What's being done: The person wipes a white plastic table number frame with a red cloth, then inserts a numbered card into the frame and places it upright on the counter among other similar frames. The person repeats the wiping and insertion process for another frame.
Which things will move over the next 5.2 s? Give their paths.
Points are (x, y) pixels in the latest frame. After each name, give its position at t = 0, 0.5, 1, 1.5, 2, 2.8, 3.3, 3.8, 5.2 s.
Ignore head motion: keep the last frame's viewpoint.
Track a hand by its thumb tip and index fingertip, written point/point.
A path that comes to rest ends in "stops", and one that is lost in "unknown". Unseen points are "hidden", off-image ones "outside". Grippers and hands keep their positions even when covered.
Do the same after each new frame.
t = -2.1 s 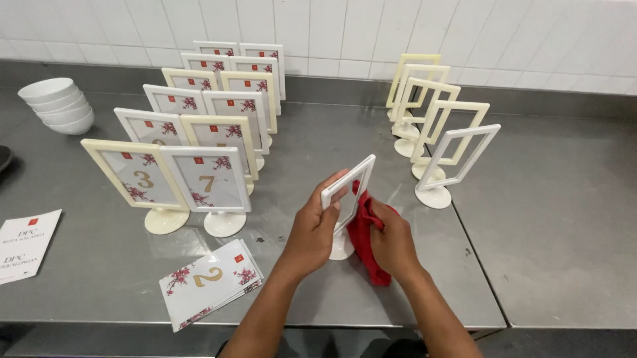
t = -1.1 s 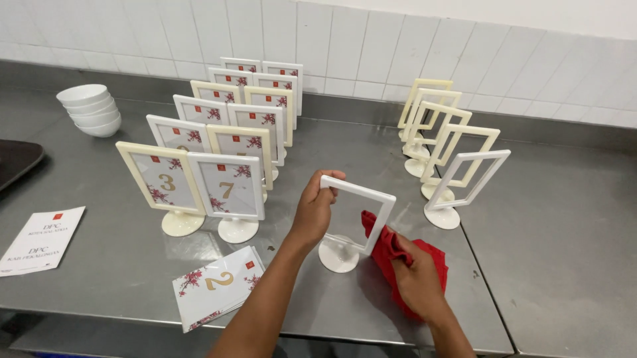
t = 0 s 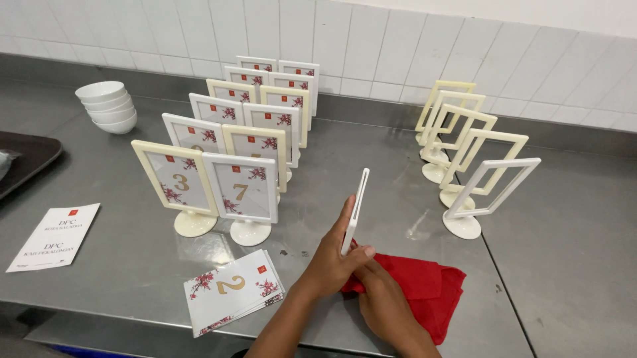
red cloth: (418, 290) (415, 283) (493, 272) (429, 290) (433, 289) (421, 282) (420, 273) (431, 277) (432, 257)
left hand: (374, 246)/(353, 195) (360, 246)/(349, 203) (351, 256)/(349, 213) (348, 259)/(354, 210) (344, 255)/(353, 214) (343, 257)/(354, 214) (345, 252)/(353, 213) (349, 241)/(353, 213) (337, 248)/(355, 238)
right hand: (369, 287)/(344, 256) (371, 282)/(353, 240) (523, 271)/(519, 260) (371, 280)/(349, 258) (393, 297)/(364, 281) (377, 295)/(354, 276) (366, 266)/(351, 253) (391, 247)/(388, 262) (428, 257)/(406, 235)

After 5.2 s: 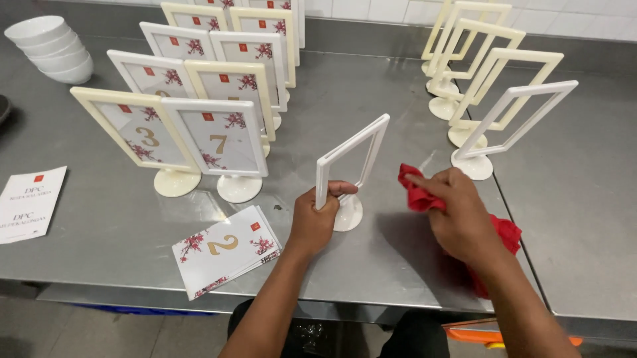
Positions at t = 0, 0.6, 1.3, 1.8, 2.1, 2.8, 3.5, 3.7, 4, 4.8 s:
red cloth: (438, 204) (430, 217) (423, 236) (428, 206) (419, 221) (427, 214) (427, 205) (424, 202) (430, 224) (394, 237)
right hand: (433, 205)/(410, 182) (412, 197)/(412, 200) (366, 248)/(347, 233) (374, 217)/(358, 213) (365, 244)/(346, 241) (373, 229)/(360, 228) (371, 213)/(361, 211) (372, 215)/(357, 211) (380, 232)/(363, 228) (336, 248)/(321, 247)

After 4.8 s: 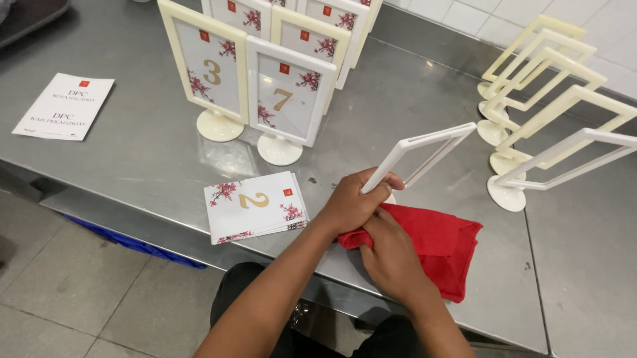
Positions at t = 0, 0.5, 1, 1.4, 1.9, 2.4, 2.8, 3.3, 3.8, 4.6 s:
white plastic table number frame: (416, 162) (422, 165) (433, 157) (435, 159) (435, 164) (434, 166) (422, 173) (424, 166) (418, 168) (411, 161)
red cloth: (428, 244) (465, 256) (416, 220) (419, 224) (406, 231) (394, 238) (435, 219) (456, 185) (405, 232) (454, 231)
left hand: (384, 187)/(401, 189) (392, 203)/(409, 186) (395, 210)/(414, 189) (392, 211)/(416, 188) (393, 215)/(415, 184) (387, 216)/(406, 188) (399, 216)/(414, 184) (396, 211)/(411, 180) (400, 202)/(409, 189) (399, 193)/(402, 183)
right hand: (366, 238)/(350, 233) (473, 237)/(468, 235) (406, 197)/(428, 184) (420, 191)/(439, 190) (413, 199)/(429, 197) (395, 213)/(406, 211) (436, 174)/(460, 179) (471, 104)/(484, 113) (408, 184)/(418, 174) (397, 217)/(398, 213)

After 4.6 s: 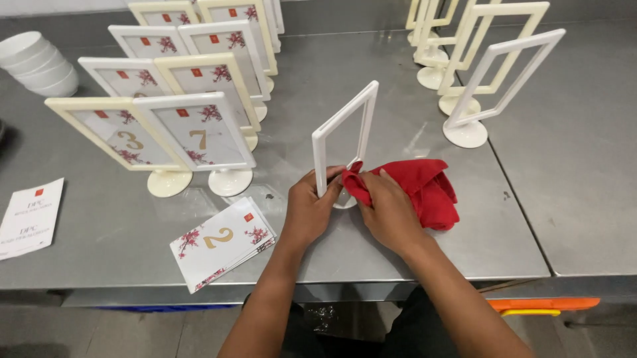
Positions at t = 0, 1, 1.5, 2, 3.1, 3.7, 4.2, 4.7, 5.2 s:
white plastic table number frame: (343, 142) (349, 156) stops
red cloth: (413, 191) (418, 215) (448, 159) (412, 199) (411, 188) (418, 193) (407, 220) (412, 215) (420, 220)
left hand: (343, 178)/(346, 166) (342, 170)/(329, 155) (343, 166)/(347, 160) (342, 162)/(349, 152) stops
right hand: (357, 199)/(356, 194) (379, 229)/(376, 214) (442, 161)/(442, 143) (368, 231)/(352, 218) (369, 223)/(358, 215) (369, 205)/(366, 179) (359, 233)/(351, 225) (359, 216)/(351, 206) (363, 236)/(359, 228)

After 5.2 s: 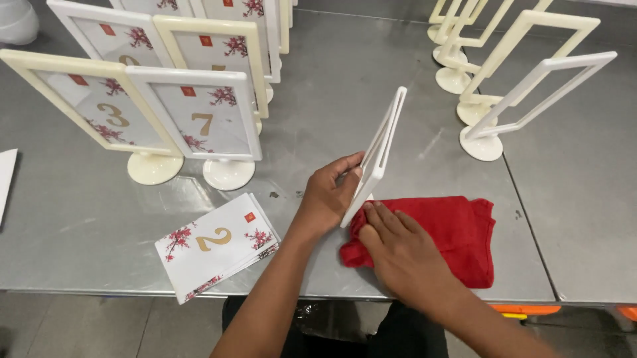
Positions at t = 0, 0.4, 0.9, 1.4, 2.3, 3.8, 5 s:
white plastic table number frame: (374, 159) (377, 159) (379, 158) (377, 163) (391, 183) stops
red cloth: (438, 237) (443, 219) (438, 214) (451, 204) (487, 215) hidden (452, 232)
clear plastic sheet: (264, 194) (264, 194) (264, 194) (264, 194) (255, 193) (477, 244) (412, 210)
left hand: (358, 168)/(363, 154) (360, 167)/(363, 155) (361, 170)/(366, 156) (361, 173)/(363, 160) (234, 248)/(199, 206) (480, 232)/(488, 212) (408, 208)/(432, 190)
right hand: (375, 247)/(369, 237) (375, 237)/(380, 228) (373, 246)/(382, 234) (394, 225)/(388, 217) (438, 221)/(430, 202) unknown

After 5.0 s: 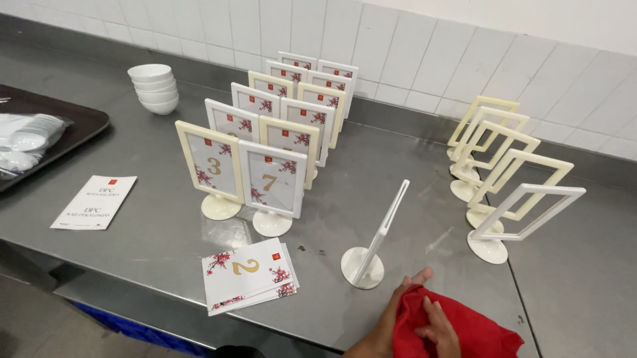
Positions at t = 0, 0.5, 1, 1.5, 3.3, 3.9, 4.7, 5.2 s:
red cloth: (458, 326) (457, 327) (473, 305) (467, 302) hidden (590, 326) (460, 305) (457, 343)
clear plastic sheet: (416, 286) (428, 280) (421, 283) hidden (442, 267) (434, 276) (429, 286) (423, 270)
left hand: (409, 277)/(434, 269) (412, 272)/(439, 265) (415, 303)/(447, 297) (432, 264)/(473, 262) (423, 247)/(429, 243) (454, 278)/(446, 234) (429, 254)/(469, 258) (392, 237)/(425, 238)
right hand: (416, 341)/(419, 324) (391, 340)/(411, 294) (431, 274)/(455, 245) (417, 310)/(420, 276) unknown

